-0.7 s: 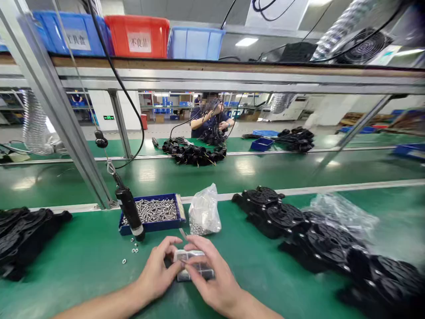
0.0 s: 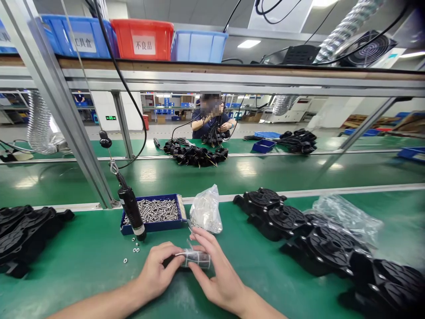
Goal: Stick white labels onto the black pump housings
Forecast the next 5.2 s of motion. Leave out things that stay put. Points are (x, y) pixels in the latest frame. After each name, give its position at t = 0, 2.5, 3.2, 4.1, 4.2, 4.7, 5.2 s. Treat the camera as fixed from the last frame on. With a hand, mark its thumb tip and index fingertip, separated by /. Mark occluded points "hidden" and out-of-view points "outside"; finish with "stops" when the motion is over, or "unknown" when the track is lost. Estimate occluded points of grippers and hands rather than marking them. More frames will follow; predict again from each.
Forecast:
roll of white labels: (194, 259) (185, 238) stops
black pump housing: (388, 285) outside (195, 286) (200, 282) stops
small white label: hidden outside (227, 308) (221, 304) stops
small white label: hidden (292, 300) (251, 251) (248, 253) (248, 253) (248, 255) (255, 250)
small white label: (191, 225) (275, 269) (237, 244) (236, 241) (236, 241) (241, 242) (249, 241)
right hand: (198, 262)/(194, 237) outside/(294, 306) (247, 294)/(254, 258) (234, 292)/(252, 258) (235, 293)/(252, 258) (233, 298)/(254, 265) (231, 290)/(258, 254)

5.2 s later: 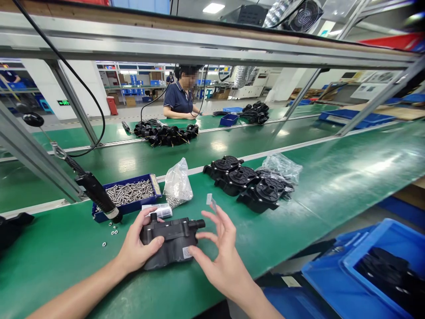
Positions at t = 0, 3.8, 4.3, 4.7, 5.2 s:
black pump housing: (262, 193) (279, 189) (227, 229) (198, 266) (170, 241)
small white label: (213, 205) hidden hidden (205, 234) (203, 254)
small white label: (209, 199) hidden (242, 194) (236, 214) (213, 215)
right hand: (197, 240)/(215, 207) (273, 189)/(301, 171) (213, 223)/(236, 202) (229, 253)/(231, 219) (212, 245)/(214, 220)

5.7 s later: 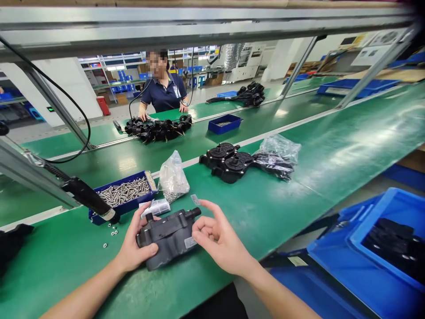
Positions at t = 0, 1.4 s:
small white label: (195, 199) (206, 192)
right hand: (194, 232)/(197, 204) (200, 226)/(208, 197)

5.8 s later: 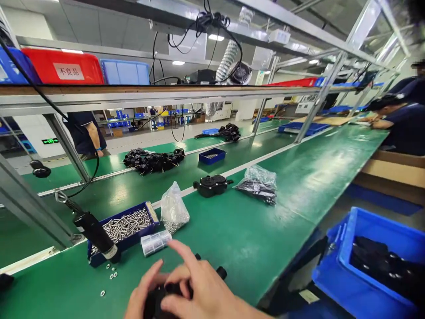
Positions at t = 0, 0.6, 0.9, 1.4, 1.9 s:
black pump housing: (174, 297) (180, 274) (178, 270) stops
small white label: (167, 240) (209, 280) (203, 279) (201, 276) (200, 276)
right hand: (166, 309)/(163, 246) (209, 266)/(216, 282) (205, 268)/(211, 281) (204, 268)/(209, 280) (202, 270)/(207, 278)

